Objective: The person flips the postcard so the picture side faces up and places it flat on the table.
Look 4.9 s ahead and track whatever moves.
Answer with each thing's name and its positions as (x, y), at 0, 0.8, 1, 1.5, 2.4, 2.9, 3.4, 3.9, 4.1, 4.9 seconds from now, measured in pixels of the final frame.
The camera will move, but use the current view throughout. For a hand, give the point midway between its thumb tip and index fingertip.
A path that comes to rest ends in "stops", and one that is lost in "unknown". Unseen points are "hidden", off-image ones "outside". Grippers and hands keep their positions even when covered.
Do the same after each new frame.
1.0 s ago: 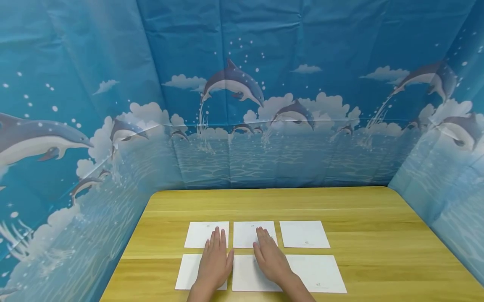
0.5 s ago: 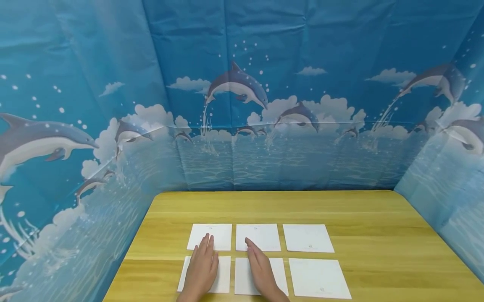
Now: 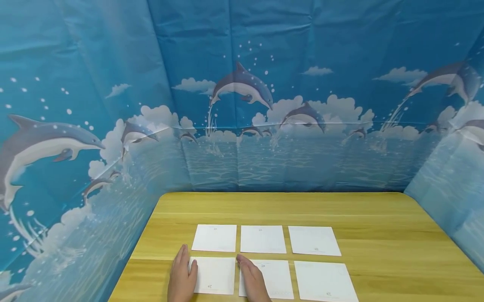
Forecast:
blue postcard with four large characters and white back: (211, 275) (211, 275) (211, 274) (209, 274) (209, 272) (209, 269) (206, 268) stops
left hand: (198, 253) (190, 264) (191, 263) (193, 262) (196, 268) (196, 266) (191, 265) stops
right hand: (247, 257) (239, 263) (240, 263) (240, 263) (241, 263) (240, 263) (238, 261) (235, 264) (234, 261) (234, 259)

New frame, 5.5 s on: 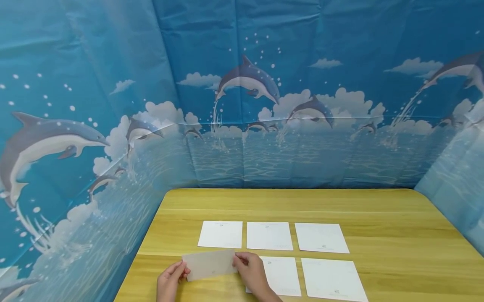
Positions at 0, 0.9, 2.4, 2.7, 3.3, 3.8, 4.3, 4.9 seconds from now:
left hand: (194, 262) (191, 268) (201, 274) (202, 273) (201, 274) (201, 276) (212, 271) (241, 264)
right hand: (240, 258) (239, 264) (237, 277) (237, 277) (237, 274) (237, 274) (237, 273) (277, 263)

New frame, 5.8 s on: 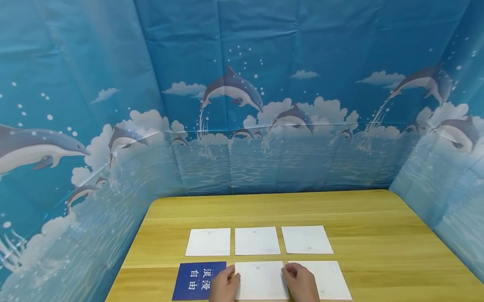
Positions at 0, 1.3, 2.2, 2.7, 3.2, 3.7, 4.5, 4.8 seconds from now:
blue postcard with two large characters and white back: (261, 280) (260, 275) (256, 271) (255, 266) (254, 266) (255, 267) (255, 271) (255, 275)
left hand: (245, 269) (243, 267) (241, 259) (241, 256) (240, 259) (240, 262) (238, 267) (238, 269)
right hand: (291, 269) (289, 267) (287, 265) (287, 261) (286, 259) (287, 263) (287, 268) (286, 276)

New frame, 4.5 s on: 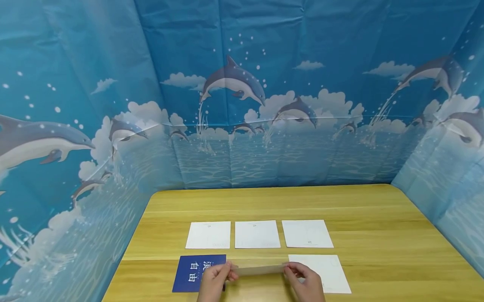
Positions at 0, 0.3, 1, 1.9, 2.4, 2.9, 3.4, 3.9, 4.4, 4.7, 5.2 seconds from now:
left hand: (241, 266) (241, 268) (243, 274) (242, 280) (245, 281) (244, 280) (243, 280) (244, 281) (243, 282) (244, 283) (254, 269)
right hand: (291, 267) (291, 274) (291, 280) (286, 277) (285, 276) (284, 277) (284, 277) (284, 277) (283, 278) (284, 278) (284, 274)

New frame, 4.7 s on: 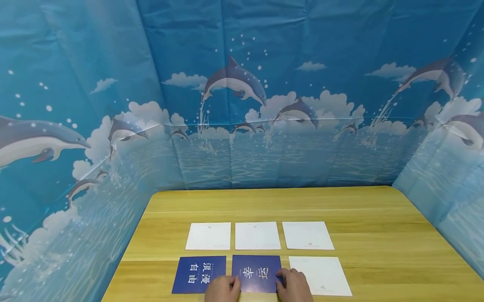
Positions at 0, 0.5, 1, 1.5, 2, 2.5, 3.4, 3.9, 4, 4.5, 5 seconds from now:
left hand: (244, 286) (254, 270) (275, 269) (292, 267) (299, 265) (306, 270) (302, 271) (300, 271) (300, 273) (298, 269) (300, 265)
right hand: (284, 280) (285, 276) (303, 268) (327, 268) (348, 266) (349, 267) (348, 268) (346, 270) (346, 271) (350, 268) (349, 265)

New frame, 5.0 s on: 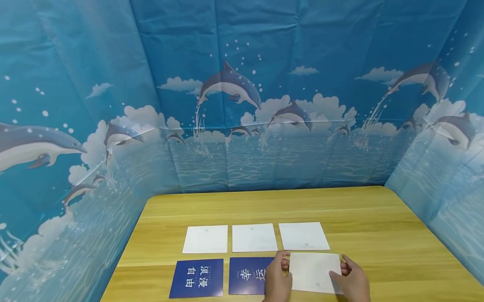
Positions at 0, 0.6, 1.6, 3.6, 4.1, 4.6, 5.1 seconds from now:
left hand: (296, 265) (298, 263) (299, 263) (302, 280) (298, 283) stops
right hand: (345, 264) (343, 265) (347, 267) (353, 277) unknown

